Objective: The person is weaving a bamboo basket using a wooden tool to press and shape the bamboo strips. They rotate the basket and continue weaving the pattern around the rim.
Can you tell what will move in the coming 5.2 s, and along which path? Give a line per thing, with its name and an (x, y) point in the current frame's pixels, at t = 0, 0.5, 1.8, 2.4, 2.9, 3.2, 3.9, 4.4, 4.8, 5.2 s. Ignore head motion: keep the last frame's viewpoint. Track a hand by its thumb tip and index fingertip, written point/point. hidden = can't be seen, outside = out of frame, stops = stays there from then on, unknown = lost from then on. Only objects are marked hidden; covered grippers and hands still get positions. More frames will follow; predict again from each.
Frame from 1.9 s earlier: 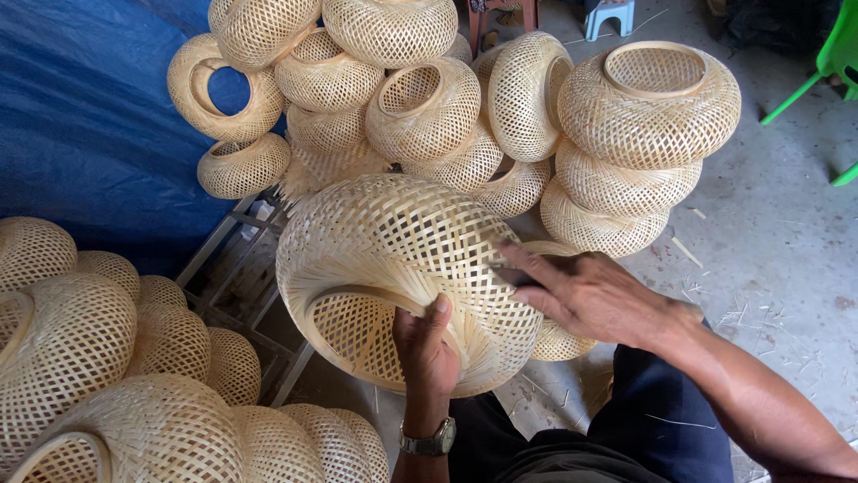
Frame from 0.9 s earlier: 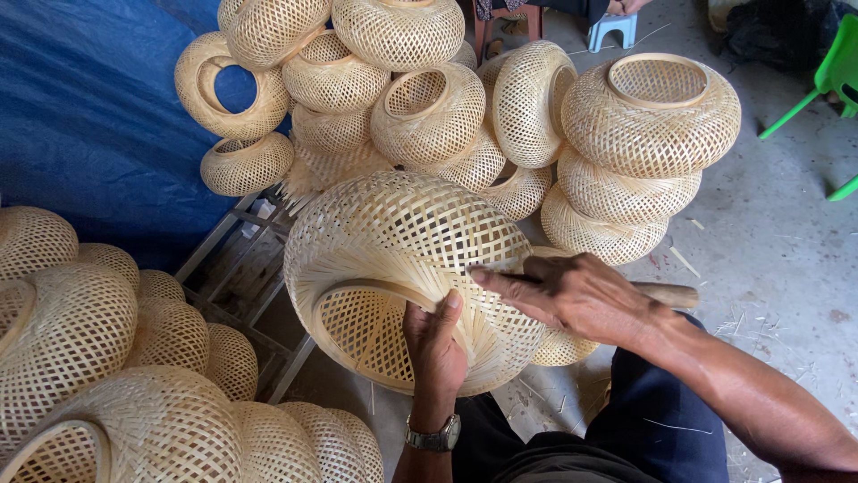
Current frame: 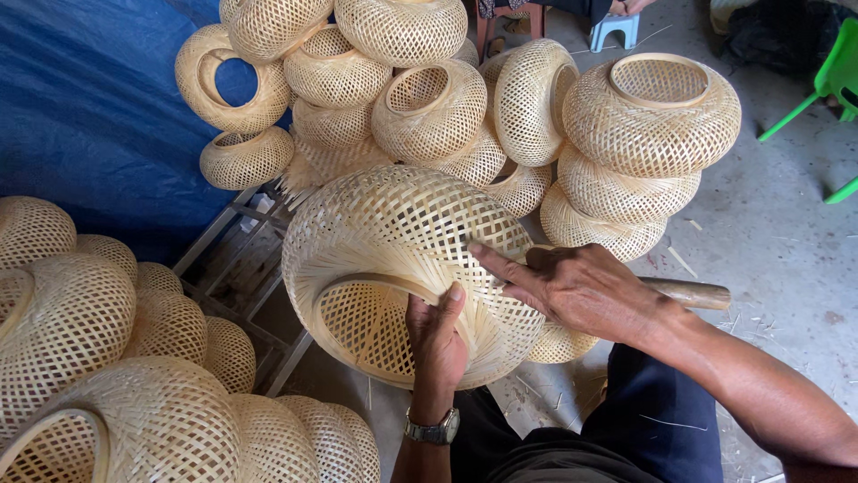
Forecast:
knife with wooden handle: (610, 284) (592, 274) (611, 249) (612, 260) (599, 303) (596, 281) (609, 273) (621, 270) (600, 270) (594, 269)
left hand: (453, 291)/(442, 265) (450, 290)/(438, 263) (450, 293)/(430, 258) (450, 294)/(434, 263) (447, 289)/(429, 263) (444, 291)/(442, 265) (452, 291)/(436, 250) stops
right hand: (516, 297)/(477, 244) (517, 286)/(493, 243) (503, 280)/(463, 226) (543, 258)/(472, 253) (500, 327)/(470, 276) (507, 303)/(480, 238) (516, 292)/(486, 222) (546, 267)/(475, 253) (523, 270)/(498, 229) (535, 253)/(527, 205)

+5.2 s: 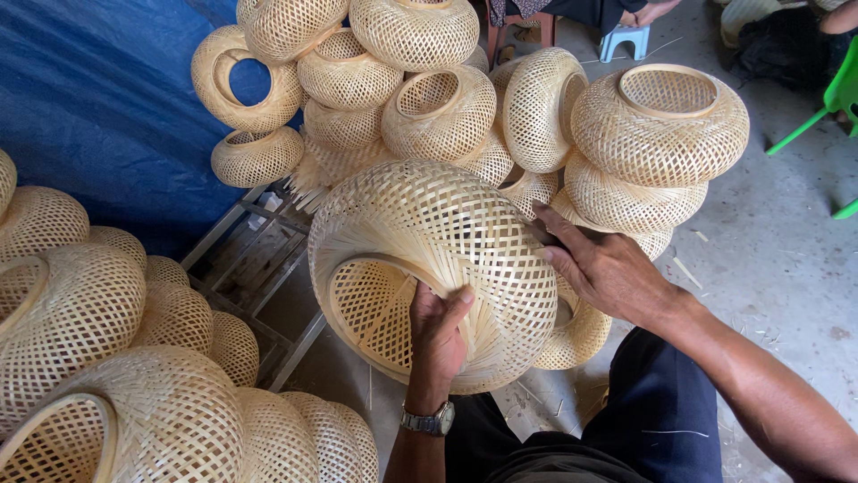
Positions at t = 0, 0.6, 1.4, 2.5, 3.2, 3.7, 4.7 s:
round woven bamboo basket: (432, 276) (430, 266) (415, 262) (394, 266) (392, 266) (387, 269) (381, 274)
knife with wooden handle: (603, 272) (585, 325) (578, 321) (548, 330) (543, 311) (579, 291) (538, 297)
left hand: (469, 297)/(447, 255) (461, 270)/(453, 251) (482, 280)/(460, 252) (466, 276)/(446, 256) (455, 265)/(442, 252) (443, 264)/(439, 253) (434, 269)/(431, 258)
right hand: (544, 256)/(538, 208) (542, 292)/(547, 248) (539, 287)/(544, 256) (501, 311)/(489, 289) (493, 293)/(483, 265) (503, 291)/(510, 278) (480, 287)/(477, 262)

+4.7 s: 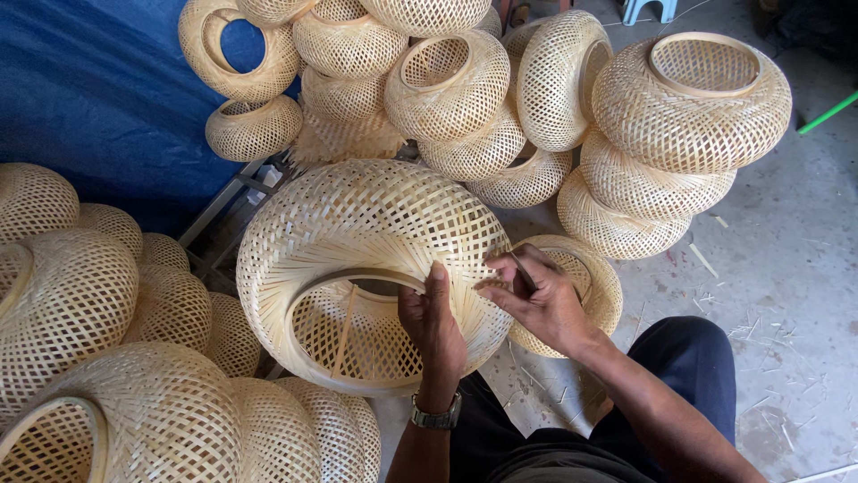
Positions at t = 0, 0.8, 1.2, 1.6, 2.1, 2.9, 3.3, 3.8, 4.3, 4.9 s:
round woven bamboo basket: (377, 276) (373, 280) (370, 282) stops
knife with wooden handle: (547, 306) (541, 309) (539, 310) (539, 314) (580, 306) (510, 314) (509, 313) (509, 315) (585, 294) (561, 276)
left hand: (435, 273)/(431, 259) (432, 277)/(433, 259) (446, 273)/(434, 256) (446, 271)/(435, 259) (436, 272)/(422, 254) (409, 273)/(408, 253) (408, 273)/(412, 253) (427, 275)/(419, 260) (420, 272)/(411, 254) (423, 272)/(413, 254)
right hand: (484, 293)/(482, 266) (473, 297)/(482, 275) (473, 298)/(483, 276) (482, 297)/(480, 277) (493, 300)/(501, 285) (445, 300)/(445, 271) (441, 300)/(445, 268) (442, 303)/(444, 274) (499, 295)/(505, 254) (482, 300)/(502, 277)

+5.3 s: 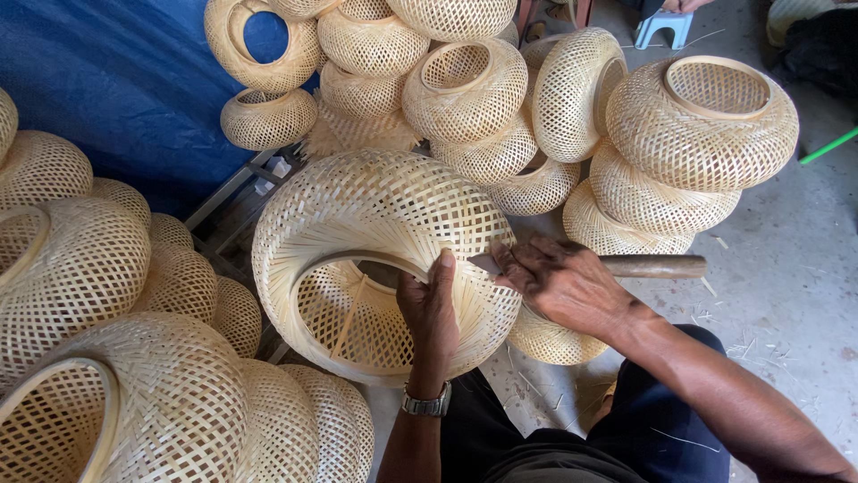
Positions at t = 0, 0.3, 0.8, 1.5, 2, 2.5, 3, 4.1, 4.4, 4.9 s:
knife with wooden handle: (587, 264) (591, 261) (589, 263) (598, 263) (601, 275) (598, 277) (564, 278) (553, 262) stops
left hand: (444, 259)/(437, 247) (452, 262)/(438, 252) (453, 264)/(438, 251) (458, 266)/(444, 248) (460, 269)/(441, 253) (459, 267)/(441, 252) (463, 269)/(443, 249) (474, 282)/(448, 252) stops
right hand: (505, 288)/(500, 246) (507, 286)/(500, 244) (503, 291)/(497, 247) (530, 276)/(503, 245) (521, 284)/(512, 260) (511, 292)/(522, 264) (490, 270)/(487, 257) (484, 269)/(495, 266) (485, 264)/(502, 268) (485, 260)/(503, 270)

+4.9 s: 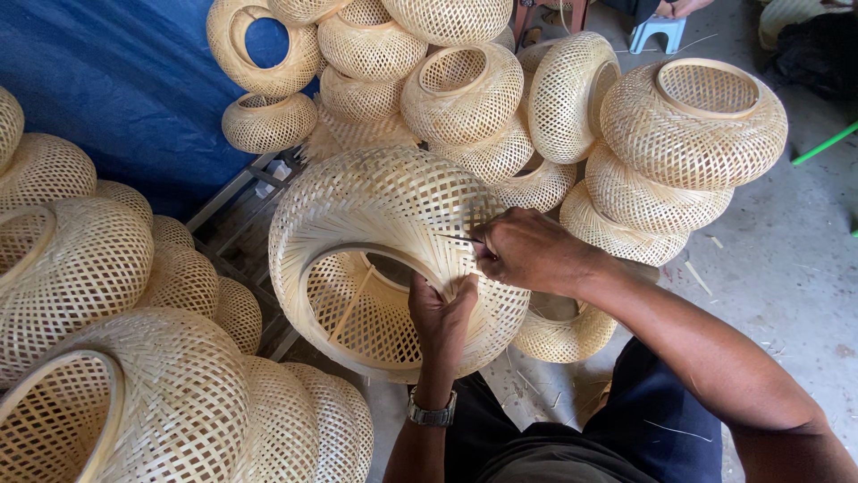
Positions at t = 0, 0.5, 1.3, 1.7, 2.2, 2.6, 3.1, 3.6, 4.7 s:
round woven bamboo basket: (398, 264) (398, 266) (394, 273) (396, 269) (398, 271) (414, 261) (411, 245) (404, 252) (387, 272)
knife with wooden handle: (551, 256) (549, 263) (545, 274) (568, 288) (565, 297) (591, 308) (586, 370) (584, 316) (547, 328)
left hand: (473, 280)/(445, 254) (473, 280)/(445, 255) (472, 283)/(444, 254) (435, 281)/(437, 263) (399, 252)/(390, 228) (430, 226)/(419, 207) (434, 219)/(420, 201) (447, 240)/(442, 231) (463, 265)/(466, 274)
right hand: (485, 257)/(503, 267) (489, 271)/(509, 277) (495, 281)/(500, 275) (506, 282)/(511, 215) (511, 292)/(519, 227) (552, 263)/(553, 238) (566, 308)/(544, 317) (527, 273)/(523, 259) (487, 296)/(493, 256)

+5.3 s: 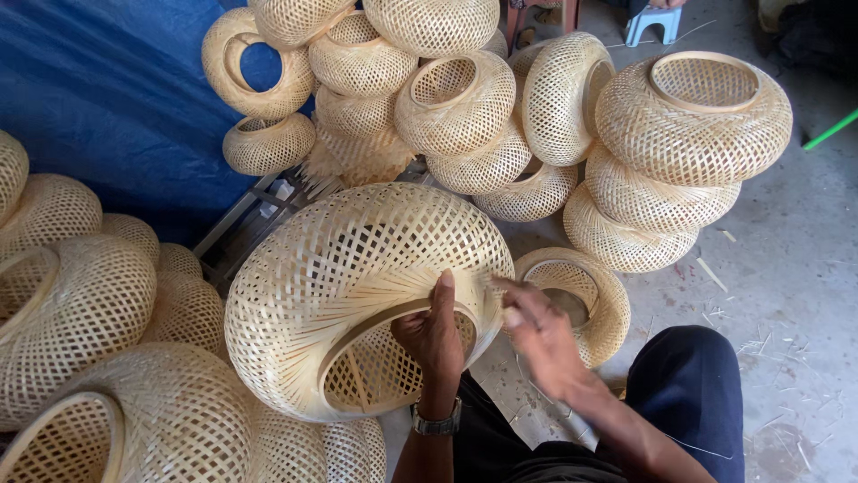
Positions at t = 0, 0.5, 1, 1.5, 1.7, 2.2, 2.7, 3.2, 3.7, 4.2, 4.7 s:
round woven bamboo basket: (369, 301) (363, 299) (364, 296) (359, 301) (357, 305) (362, 302) (367, 292) (385, 291) (391, 291) (386, 294) (388, 276)
knife with wooden handle: (550, 356) (554, 376) (527, 326) (519, 327) (522, 318) (522, 301) (530, 287) (545, 278) (532, 282) (533, 280) (580, 264)
left hand: (442, 279)/(447, 289) (431, 269)/(430, 266) (429, 269)/(432, 266) (423, 265)/(424, 263) (422, 266)/(423, 263) (438, 254)/(439, 251) (434, 252)/(431, 247) (433, 218)/(431, 215) (431, 221)/(427, 215) (433, 218)/(431, 213) (427, 235)/(419, 237)
right hand: (514, 312)/(496, 285) (545, 316)/(518, 339) (461, 301)/(462, 243) (454, 294)/(446, 259) (449, 294)/(443, 261) (461, 280)/(458, 249) (472, 280)/(456, 255) (470, 252)/(456, 222) (459, 262)/(452, 221) (460, 252)/(450, 219) (524, 226)/(510, 220)

